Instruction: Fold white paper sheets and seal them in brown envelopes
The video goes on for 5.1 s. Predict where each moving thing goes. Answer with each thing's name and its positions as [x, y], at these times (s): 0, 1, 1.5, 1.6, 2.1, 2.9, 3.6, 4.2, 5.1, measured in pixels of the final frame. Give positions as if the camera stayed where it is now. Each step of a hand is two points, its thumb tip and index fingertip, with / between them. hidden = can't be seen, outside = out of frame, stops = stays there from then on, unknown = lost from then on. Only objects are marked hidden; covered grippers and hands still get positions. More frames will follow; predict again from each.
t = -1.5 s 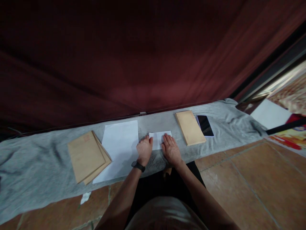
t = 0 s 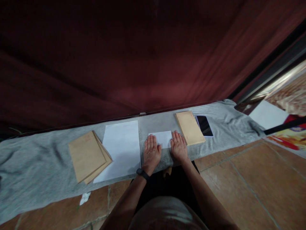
left hand: [159, 146]/[155, 137] [175, 149]/[174, 140] [164, 145]/[161, 135] [161, 144]/[158, 135] [158, 150]/[158, 140] [163, 157]/[162, 146] [163, 158]/[162, 146] [166, 155]/[165, 145] [162, 144]/[159, 135]
right hand: [172, 141]/[173, 133] [170, 156]/[167, 148] [171, 156]/[168, 147] [171, 156]/[168, 147] [170, 155]/[167, 147] [166, 145]/[165, 136] [167, 158]/[165, 147] unknown

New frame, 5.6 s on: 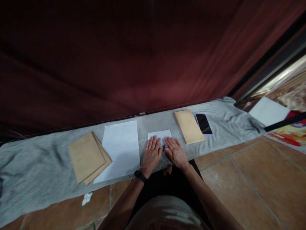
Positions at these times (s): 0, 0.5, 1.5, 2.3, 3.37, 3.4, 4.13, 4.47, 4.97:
left hand: [161, 149]/[160, 139] [162, 149]/[160, 139] [162, 150]/[160, 139] [162, 150]/[160, 140] [162, 150]/[163, 140] [162, 150]/[163, 140] [163, 150]/[162, 140] [163, 151]/[160, 139] [151, 140]/[157, 137]
right hand: [166, 150]/[165, 140] [166, 143]/[167, 133] [167, 147]/[165, 138] [162, 150]/[160, 140] [173, 138]/[173, 132] [173, 139]/[174, 132] [171, 140]/[172, 142] [169, 140]/[170, 143] [173, 140]/[172, 137]

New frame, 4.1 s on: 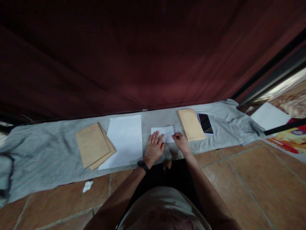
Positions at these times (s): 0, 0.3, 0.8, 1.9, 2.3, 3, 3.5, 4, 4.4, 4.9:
left hand: [164, 144]/[164, 135] [164, 145]/[163, 134] [155, 133]/[160, 131] [152, 142]/[150, 135] [152, 143]/[150, 136] [167, 145]/[163, 134] [162, 140]/[157, 130] [162, 148]/[159, 137] [162, 149]/[160, 139] [160, 149]/[159, 139]
right hand: [173, 136]/[174, 138] [171, 135]/[172, 138] [175, 135]/[174, 133] [174, 137]/[173, 131] [173, 137]/[173, 131] [173, 137]/[172, 132] [173, 137]/[172, 132] [173, 137]/[172, 132] [169, 137]/[168, 132] [158, 142]/[157, 134]

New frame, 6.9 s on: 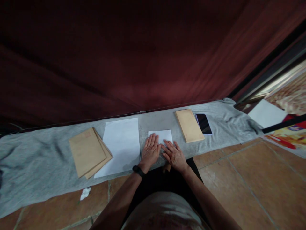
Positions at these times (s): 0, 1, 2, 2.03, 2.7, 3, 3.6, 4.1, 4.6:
left hand: [158, 146]/[158, 136] [170, 150]/[171, 141] [157, 147]/[156, 137] [157, 147]/[156, 137] unknown
right hand: [164, 155]/[161, 146] [168, 153]/[168, 143] [161, 147]/[160, 138] [161, 147]/[161, 138] [167, 139]/[170, 130] [165, 147]/[165, 138] [166, 147]/[167, 137] [167, 147]/[167, 137] [165, 153]/[163, 143]

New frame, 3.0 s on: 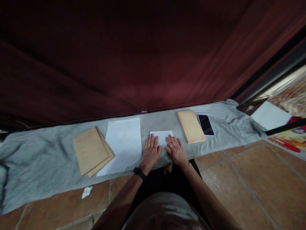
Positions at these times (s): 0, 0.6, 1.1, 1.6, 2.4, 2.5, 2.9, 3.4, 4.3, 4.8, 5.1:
left hand: [159, 147]/[157, 137] [161, 144]/[156, 134] [163, 152]/[164, 142] [164, 156]/[164, 145] [162, 158]/[161, 146] [161, 158]/[159, 146] [160, 158]/[158, 146] [161, 153]/[157, 142] [165, 142]/[163, 132] [158, 140]/[156, 131] [150, 144]/[153, 134]
right hand: [167, 148]/[166, 138] [168, 147]/[169, 138] [168, 147]/[169, 137] [166, 154]/[165, 143] [168, 155]/[166, 145] [170, 154]/[170, 144] [166, 151]/[165, 142] [168, 145]/[169, 135] stops

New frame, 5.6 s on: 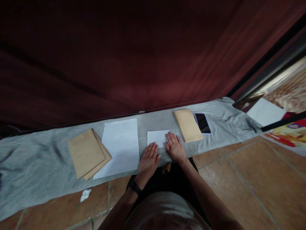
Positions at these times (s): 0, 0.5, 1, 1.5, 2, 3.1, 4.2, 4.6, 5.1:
left hand: [159, 156]/[158, 146] [158, 156]/[158, 147] [159, 156]/[158, 146] [158, 157]/[157, 148] [159, 156]/[158, 146] [159, 143]/[154, 133] [159, 152]/[159, 142] [159, 152]/[159, 142] unknown
right hand: [166, 144]/[167, 135] [159, 152]/[158, 142] [165, 143]/[167, 133] [153, 145]/[152, 137] [164, 141]/[165, 132] [166, 151]/[166, 141] [167, 139]/[168, 131] [164, 150]/[162, 140] [166, 145]/[165, 136]

